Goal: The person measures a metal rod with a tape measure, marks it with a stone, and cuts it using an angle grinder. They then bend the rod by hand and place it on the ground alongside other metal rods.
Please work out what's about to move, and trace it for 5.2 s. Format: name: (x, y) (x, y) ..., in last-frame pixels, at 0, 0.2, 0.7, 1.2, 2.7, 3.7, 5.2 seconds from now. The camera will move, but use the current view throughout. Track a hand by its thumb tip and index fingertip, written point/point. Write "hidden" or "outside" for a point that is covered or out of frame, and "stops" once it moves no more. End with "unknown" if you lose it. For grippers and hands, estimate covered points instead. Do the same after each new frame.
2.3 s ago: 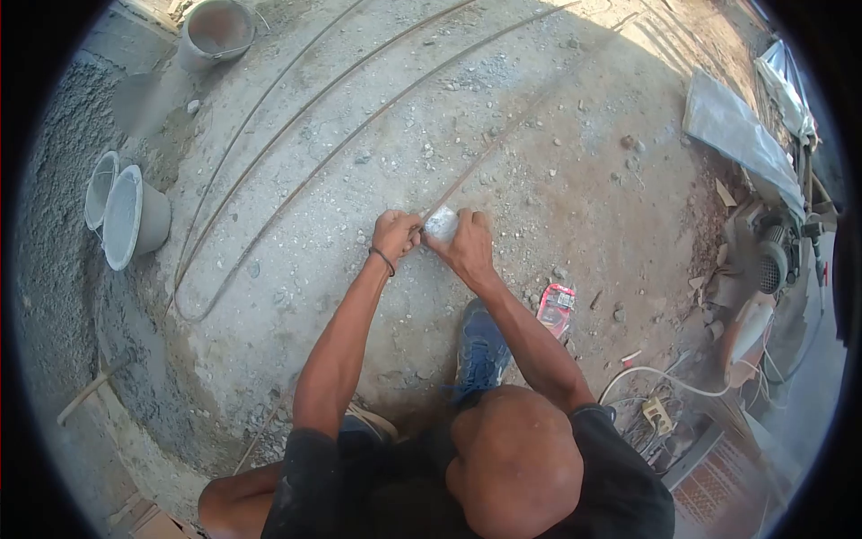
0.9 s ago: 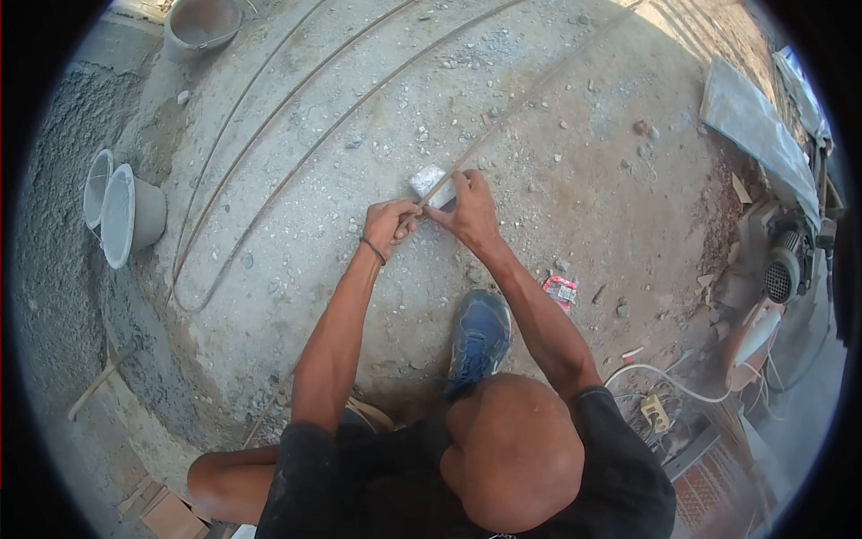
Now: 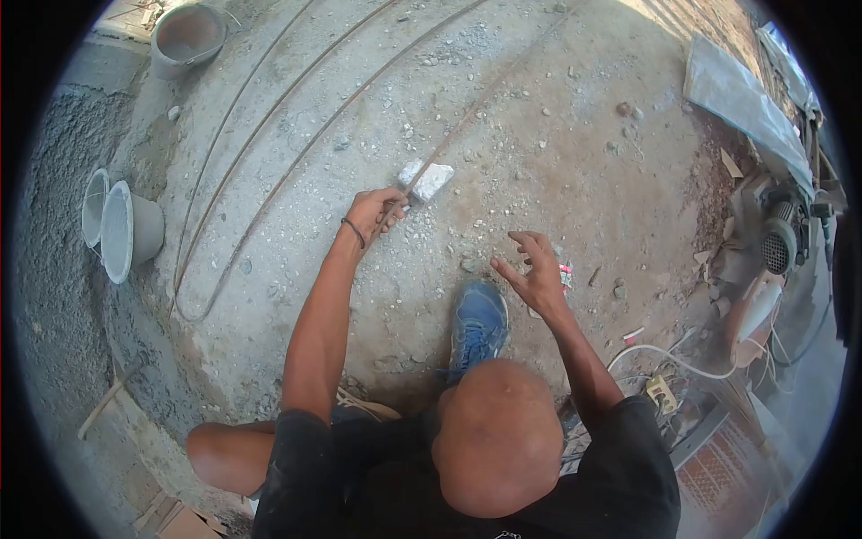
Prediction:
black angle grinder: hidden (565, 423) (565, 423) (565, 423) (565, 423) (565, 423) (599, 195)
left hand: (399, 191)/(405, 202) (403, 193)/(408, 203) (401, 194)/(407, 202) (401, 192)/(407, 202) (393, 199)/(401, 201) (345, 165)/(349, 153) (548, 356)/(589, 309)
right hand: (499, 264)/(517, 233) (569, 307)/(580, 291) (558, 254)/(564, 240) (578, 270)/(584, 263) (417, 197)/(418, 193) (563, 430)/(582, 430) (667, 220)/(618, 202)

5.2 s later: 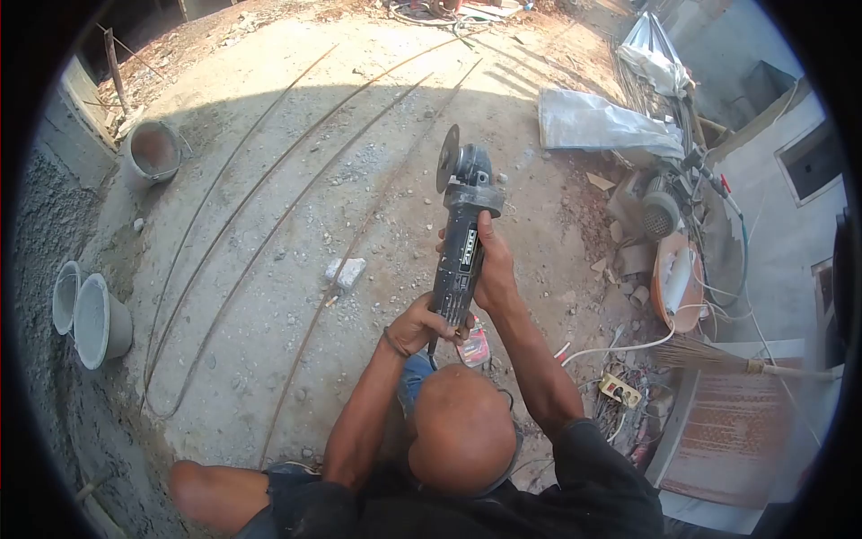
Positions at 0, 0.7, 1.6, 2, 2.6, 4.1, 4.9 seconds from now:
long rusty metal rod: (338, 271) (338, 271) (338, 271) (338, 271) (338, 271) (335, 293) (335, 295)
black angle grinder: (462, 236) (473, 221) (491, 241) (465, 260) (440, 265) (383, 275) (384, 277)
left hand: (448, 338)/(469, 301) (481, 304)/(477, 279) (479, 316)/(475, 284) (467, 337)/(459, 315) (452, 334)/(440, 312) (305, 341)/(303, 341) (306, 342)/(304, 342)
right hand: (484, 215)/(455, 222) (460, 229)/(473, 218) (478, 252)/(469, 247) (445, 279)/(442, 278) (419, 281)/(425, 269) (377, 295)/(374, 277) (374, 300)/(373, 280)

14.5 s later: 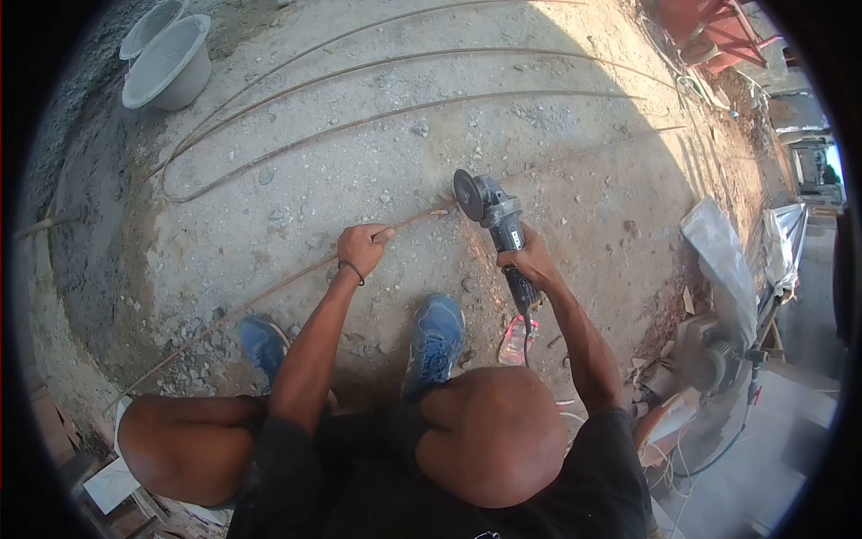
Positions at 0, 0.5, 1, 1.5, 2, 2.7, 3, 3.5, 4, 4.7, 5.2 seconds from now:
long rusty metal rod: (447, 203) (447, 202) (447, 203) (447, 201) (463, 188) stops
black angle grinder: (506, 233) (506, 233) (507, 232) (507, 232) (566, 234) (639, 255) (632, 261) (621, 272) (620, 269) (619, 273) (616, 298)
left hand: (394, 231)/(387, 230) (393, 231)/(386, 229) (393, 229)/(386, 227) (392, 229)/(384, 227) (392, 227)/(382, 227) (401, 230)/(391, 222) (562, 313)/(560, 295) (569, 312)/(555, 305) (571, 312)/(555, 304) (562, 326)/(556, 303) (502, 274)/(503, 245)

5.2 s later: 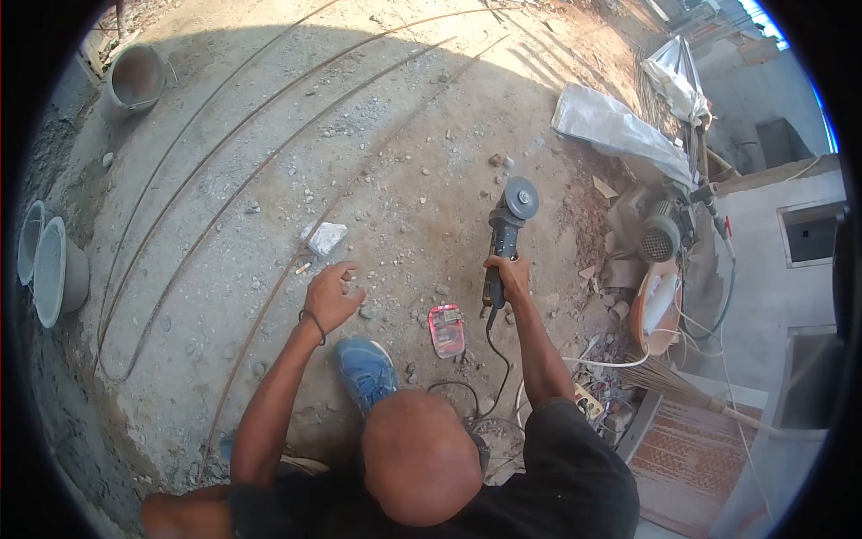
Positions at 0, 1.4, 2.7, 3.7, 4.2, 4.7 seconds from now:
long rusty metal rod: (317, 229) (312, 232) (193, 194) hidden (201, 139) (200, 183)
black angle grinder: (505, 240) (510, 248) (493, 285) stops
left hand: (367, 294)/(355, 267) (276, 308)/(265, 294) (133, 301)/(141, 320) unknown
right hand: (489, 262)/(497, 256) (498, 261)/(511, 258) (311, 91)/(304, 65) unknown

